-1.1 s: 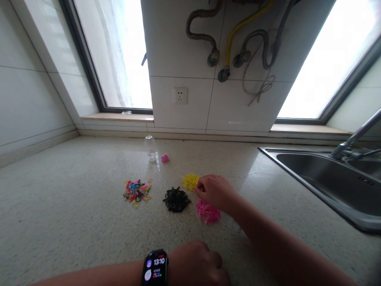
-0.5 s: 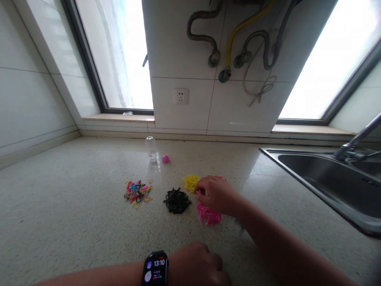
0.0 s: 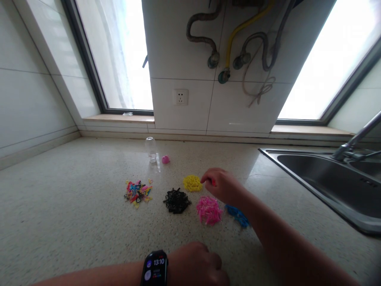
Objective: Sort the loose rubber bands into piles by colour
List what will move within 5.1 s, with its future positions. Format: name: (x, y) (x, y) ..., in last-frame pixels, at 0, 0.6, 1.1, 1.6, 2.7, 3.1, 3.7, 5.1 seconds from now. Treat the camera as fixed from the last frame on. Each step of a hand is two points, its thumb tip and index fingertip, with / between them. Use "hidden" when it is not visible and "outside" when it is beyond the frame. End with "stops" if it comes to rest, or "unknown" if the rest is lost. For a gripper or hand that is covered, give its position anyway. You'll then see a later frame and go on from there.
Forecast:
red rubber band: hidden hidden hidden hidden (155, 172) (186, 171) (206, 175) hidden
left hand: outside outside (154, 174)/(154, 175) (133, 182)/(132, 179) (154, 174)/(153, 175) (183, 175)/(181, 176) (205, 181)/(201, 185) (233, 193)/(222, 192)
right hand: (208, 182)/(202, 184) (227, 167)/(223, 170) (227, 166)/(222, 169) (226, 166)/(222, 169) (226, 166)/(221, 169) (225, 166)/(220, 169) (223, 167)/(219, 170) (221, 168)/(218, 170)

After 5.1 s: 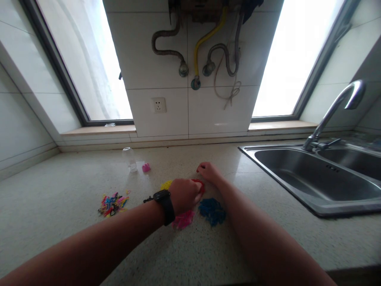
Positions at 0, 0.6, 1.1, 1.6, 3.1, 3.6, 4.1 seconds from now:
black rubber band: hidden hidden hidden hidden (112, 204) (126, 191) (159, 184)
left hand: (203, 193)/(195, 194) outside outside outside outside unknown
right hand: (199, 170)/(197, 173) (200, 169)/(197, 173) (201, 169)/(197, 171) (185, 167)/(186, 169) (118, 205)/(115, 204) (127, 194)/(128, 192) (160, 184)/(163, 185)

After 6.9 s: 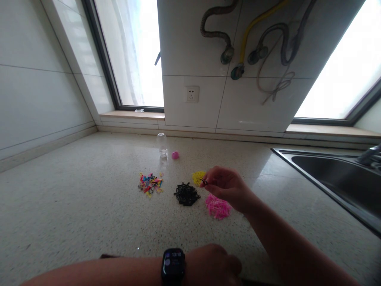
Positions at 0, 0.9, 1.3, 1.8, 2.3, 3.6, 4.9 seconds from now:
left hand: outside outside outside outside outside outside (160, 178)/(159, 177)
right hand: (205, 189)/(207, 185) (203, 188)/(205, 184) (203, 186)/(204, 183) (190, 196)/(189, 197) (187, 195)/(187, 196) (231, 165)/(230, 168) (230, 164)/(229, 167)

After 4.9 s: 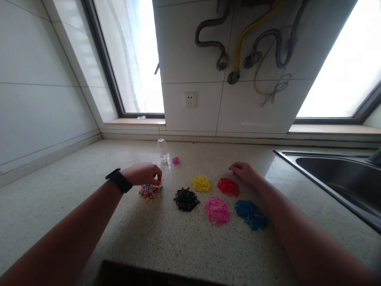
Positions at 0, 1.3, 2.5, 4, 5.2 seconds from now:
yellow rubber band: (160, 184) (205, 182) (206, 184) hidden hidden
left hand: (159, 183)/(159, 183) (201, 184)/(203, 180) (204, 185)/(204, 182) outside outside
right hand: (230, 168)/(230, 171) (230, 168)/(229, 171) (229, 168)/(228, 171) (225, 165)/(224, 166) (153, 190)/(152, 190)

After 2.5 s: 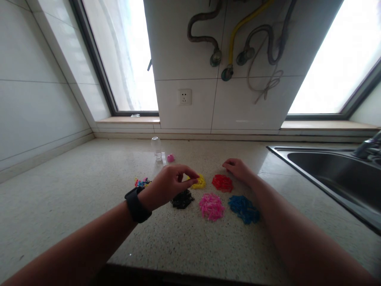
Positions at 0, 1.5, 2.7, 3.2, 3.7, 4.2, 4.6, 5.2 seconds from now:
black rubber band: hidden hidden hidden (152, 178) (200, 170) (203, 170) (202, 170) (201, 173)
left hand: (197, 182)/(198, 179) outside/(235, 280) outside/(211, 285) outside outside outside/(228, 285) outside/(228, 285) outside/(226, 285)
right hand: (223, 165)/(223, 168) (220, 161)/(219, 163) (146, 189)/(146, 189) (152, 177)/(152, 177) (201, 167)/(202, 167) (206, 176)/(207, 173) (205, 176)/(205, 173) (201, 177)/(201, 173)

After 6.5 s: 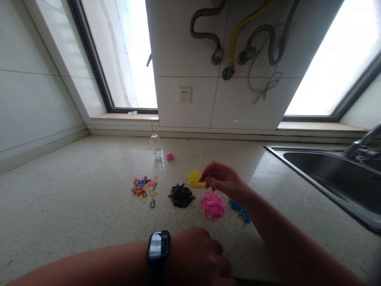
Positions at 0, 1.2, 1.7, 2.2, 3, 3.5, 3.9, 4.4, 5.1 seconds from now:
black rubber band: (202, 179) (212, 172) (212, 176) (211, 173) (208, 177) (210, 175) (211, 175) (209, 173) (205, 171)
right hand: (204, 181)/(204, 175) (211, 173)/(212, 175) (210, 178)/(211, 175) (210, 173)/(211, 171) (207, 176)/(208, 175) (209, 176)/(209, 173) (212, 176)/(212, 175) (209, 175)/(208, 174) (207, 173)/(204, 171)

